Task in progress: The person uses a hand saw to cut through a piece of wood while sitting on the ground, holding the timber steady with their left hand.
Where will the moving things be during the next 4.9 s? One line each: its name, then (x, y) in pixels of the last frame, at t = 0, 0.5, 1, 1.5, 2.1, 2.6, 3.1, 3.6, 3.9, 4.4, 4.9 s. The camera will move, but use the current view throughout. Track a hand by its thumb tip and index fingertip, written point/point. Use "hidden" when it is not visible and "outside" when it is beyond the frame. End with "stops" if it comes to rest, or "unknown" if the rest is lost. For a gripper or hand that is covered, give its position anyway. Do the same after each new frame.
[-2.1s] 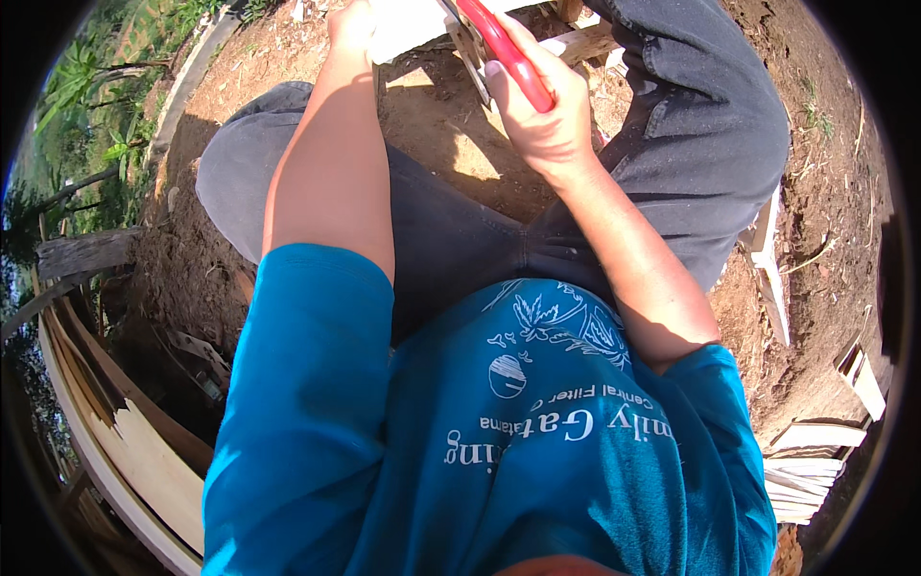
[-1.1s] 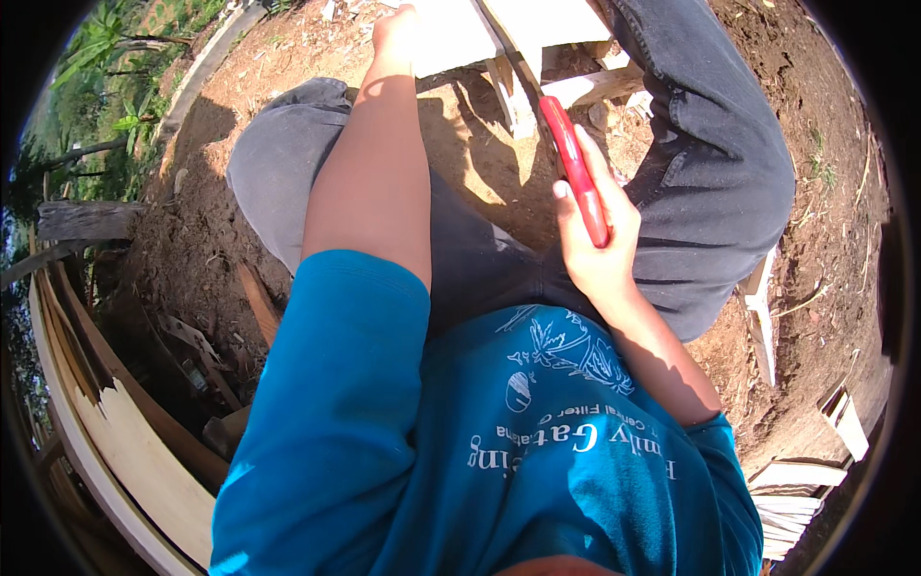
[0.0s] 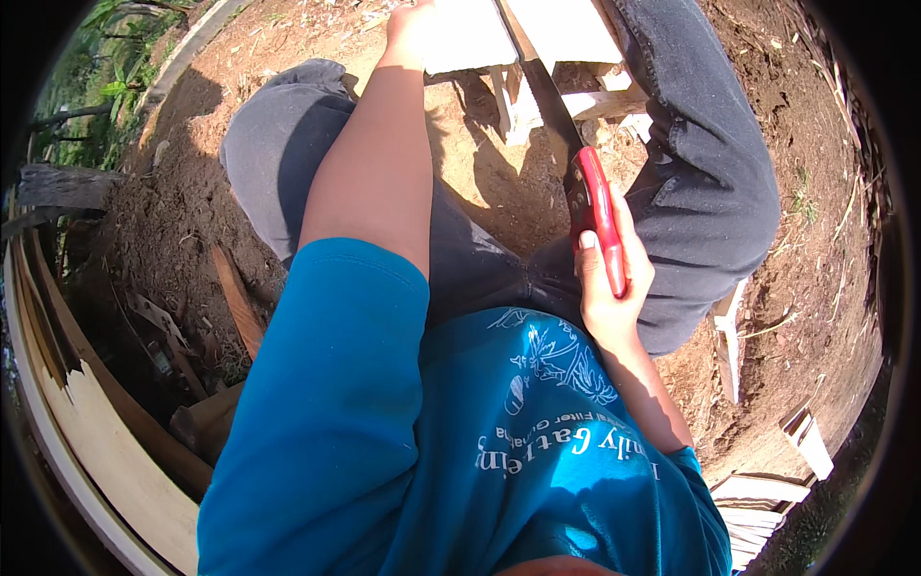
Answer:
hand saw with red handle: (573, 144) (542, 40) (540, 94) (564, 131) (533, 68) (559, 96) (556, 89) (536, 96) (530, 89) (580, 28) outside
pale wooden plank: (507, 32) (510, 38) (497, 44) (500, 43) (498, 34) (510, 39) (526, 17) (511, 23) (500, 22) (489, 21) (512, 26)
left hand: (436, 5)/(439, 20) (456, 5)/(458, 21) (439, 8)/(442, 23) (444, 6)/(447, 21) outside/(442, 15) (443, 3)/(445, 18) (450, 1)/(433, 8) (425, 7)/(418, 24) (419, 7)/(421, 23) (430, 7)/(426, 20) (431, 8)/(435, 17)
right hand: (576, 217)/(595, 166) (552, 101)/(569, 62) (548, 179)/(570, 126) (576, 211)/(592, 159) (546, 143)/(564, 94) (569, 170)/(588, 125) (563, 170)/(584, 121) (538, 178)/(560, 127) (537, 174)/(555, 117) (630, 115)/(646, 51) (789, 54)/outside

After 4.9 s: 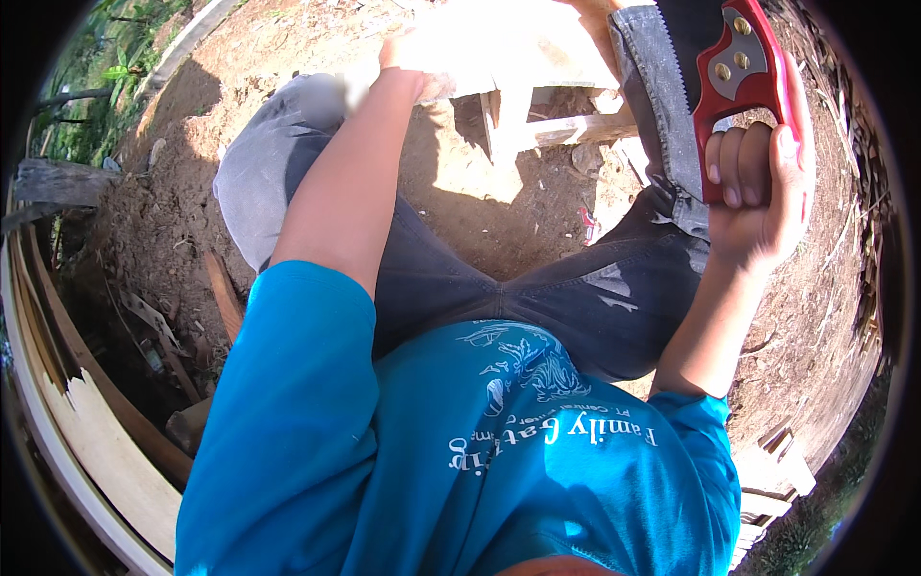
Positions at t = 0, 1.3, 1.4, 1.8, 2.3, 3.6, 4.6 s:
hand saw with red handle: (724, 50) (482, 86) (488, 104) (506, 102) (505, 69) (490, 90) (494, 20)
pale wooden plank: (507, 46) (495, 27) (499, 30) (510, 39) (483, 48) (517, 33) (485, 35)
left hand: (425, 26)/(429, 34) (403, 19)/(415, 29) (410, 22)/(419, 35) (419, 22)/(428, 35) (422, 28)/(426, 38) (423, 14)/(426, 30) (437, 11)/(435, 21)
right hand: (792, 131)/(762, 53) (485, 164)/(511, 108) (491, 183)/(516, 130) (517, 177)/(536, 126) (518, 135)/(532, 94) (502, 165)/(521, 100) (493, 56)/(516, 23)

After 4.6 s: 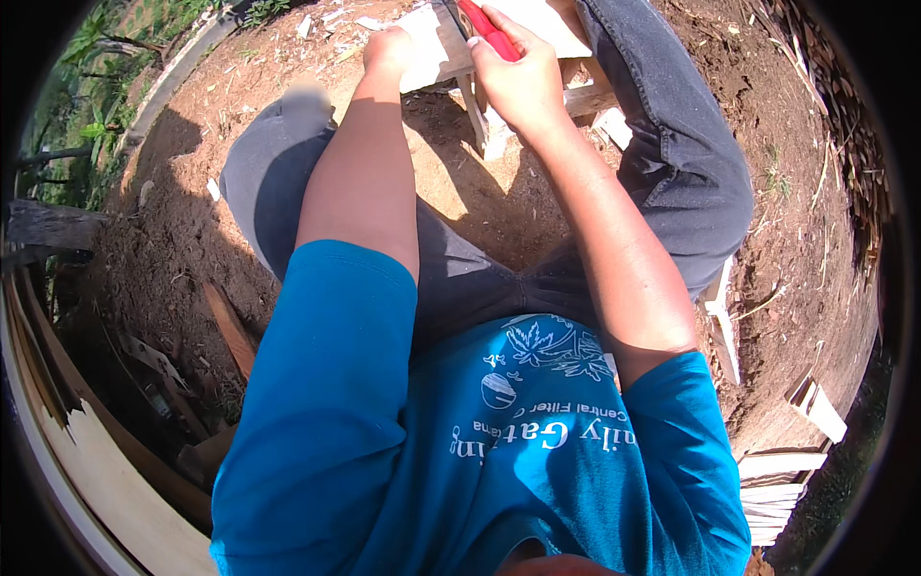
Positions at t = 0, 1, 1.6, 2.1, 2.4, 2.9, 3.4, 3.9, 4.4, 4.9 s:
hand saw with red handle: (468, 12) (531, 143) (511, 122) (490, 87) (477, 51) (484, 71) (530, 152) (512, 102) (523, 82) (550, 61)
pale wooden plank: (453, 40) (458, 55) (452, 55) (459, 55) (455, 54) (470, 54) (462, 53) (477, 27) (486, 38) (468, 43)
left hand: (406, 22)/(405, 34) (392, 34)/(391, 46) (394, 34)/(392, 45) (399, 39)/(396, 50) (402, 41)/(399, 52) (410, 42)/(406, 52) (399, 35)/(395, 46) (400, 21)/(402, 32) (406, 28)/(398, 44) (399, 25)/(404, 37)
right hand: (472, 42)/(487, 13) (551, 220)/(568, 162) (528, 199)/(542, 143) (506, 159)/(520, 103) (494, 102)/(499, 62) (500, 135)/(511, 85) (546, 227)/(564, 175) (522, 170)/(539, 123) (535, 150)/(557, 92) (577, 109)/(578, 57)

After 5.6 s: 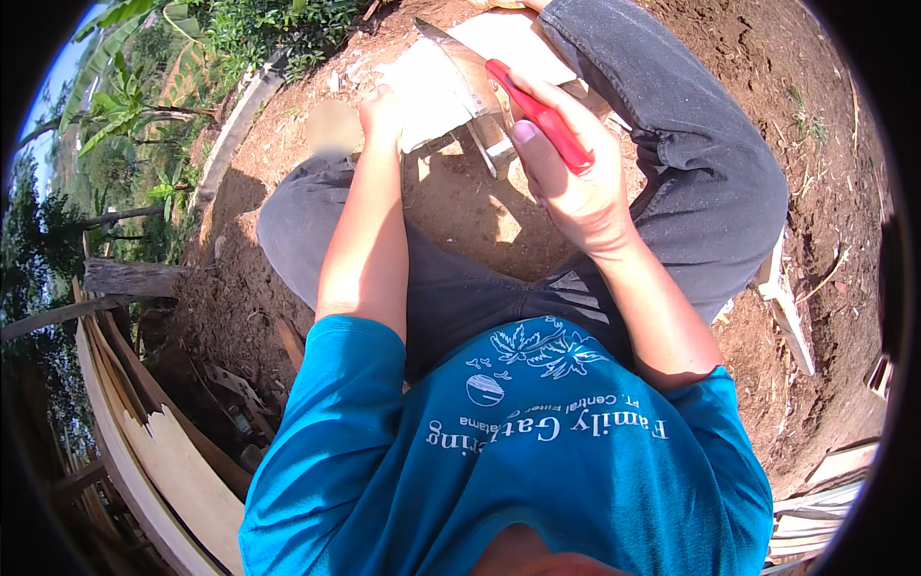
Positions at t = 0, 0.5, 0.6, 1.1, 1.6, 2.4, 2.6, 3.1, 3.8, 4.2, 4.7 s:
hand saw with red handle: (495, 76) (455, 80) (461, 80) (511, 174) (449, 122) outside outside (793, 106) (794, 108) (656, 68) (420, 105)
pale wooden plank: (468, 75) (464, 76) (470, 74) (489, 68) (457, 59) (507, 71) (512, 68) (470, 72) (471, 61) (483, 63) (468, 51)
left hand: (386, 79)/(404, 83) (387, 83)/(404, 87) (393, 81)/(410, 90) (398, 76)/(412, 86) (377, 81)/(390, 86) (437, 96)/(458, 102) (444, 93)/(467, 93) (405, 81)/(413, 79) (410, 63)/(418, 60) (419, 89)/(433, 94) (406, 88)/(414, 91)
right hand: (515, 131)/(512, 83) (483, 124)/(477, 78) (490, 128)/(485, 82) (545, 253)/(557, 191) (486, 176)/(491, 122) unknown

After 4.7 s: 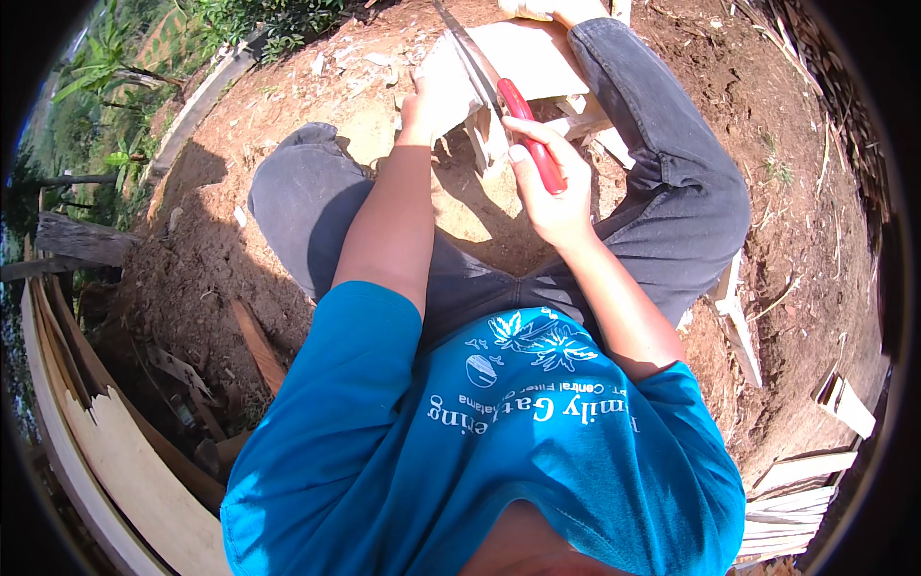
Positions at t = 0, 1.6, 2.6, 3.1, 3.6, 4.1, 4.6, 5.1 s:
hand saw with red handle: (501, 89) (498, 121) (494, 78) (505, 48) (495, 74) (504, 75) (513, 77) (524, 79)
pale wooden plank: (507, 60) (508, 70) (491, 81) (511, 77) (502, 83) (518, 79) (514, 80) (499, 92)
left hand: (441, 77)/(443, 84) (430, 63)/(422, 83) (441, 62)/(439, 84) (451, 66)/(453, 86) (440, 71)/(445, 90) (472, 104)/(443, 93) (480, 75)/(464, 85) (477, 72)/(473, 87)
right hand: (514, 158)/(507, 125) (499, 186)/(495, 164) (493, 104)/(487, 85) (503, 74)/(502, 60) (501, 44)/(501, 49) outside outside (535, 3)/(543, 6)

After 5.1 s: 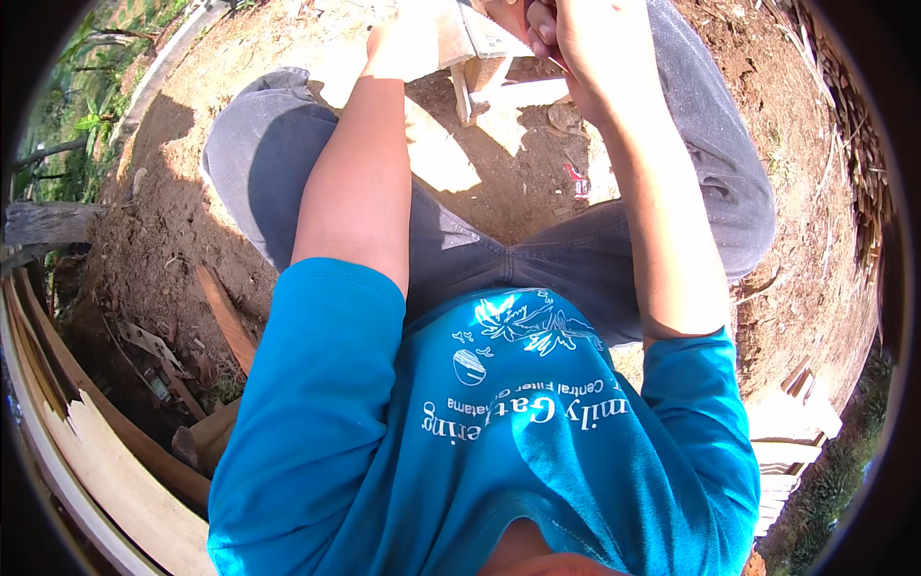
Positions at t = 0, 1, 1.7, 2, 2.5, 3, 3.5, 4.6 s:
hand saw with red handle: (512, 17) outside (490, 3) (525, 55) (504, 40) (475, 18) (493, 40) (483, 23)
left hand: (444, 7)/(438, 24) outside/(404, 20) outside/(406, 3) outside/(407, 5) (400, 2)/(406, 11) outside/(398, 2) outside/(410, 2) outside/(412, 8)
right hand: outside outside outside (583, 65)/(565, 61) (524, 32)/(524, 29) outside (516, 44)/(510, 41) (501, 16)/(496, 17)

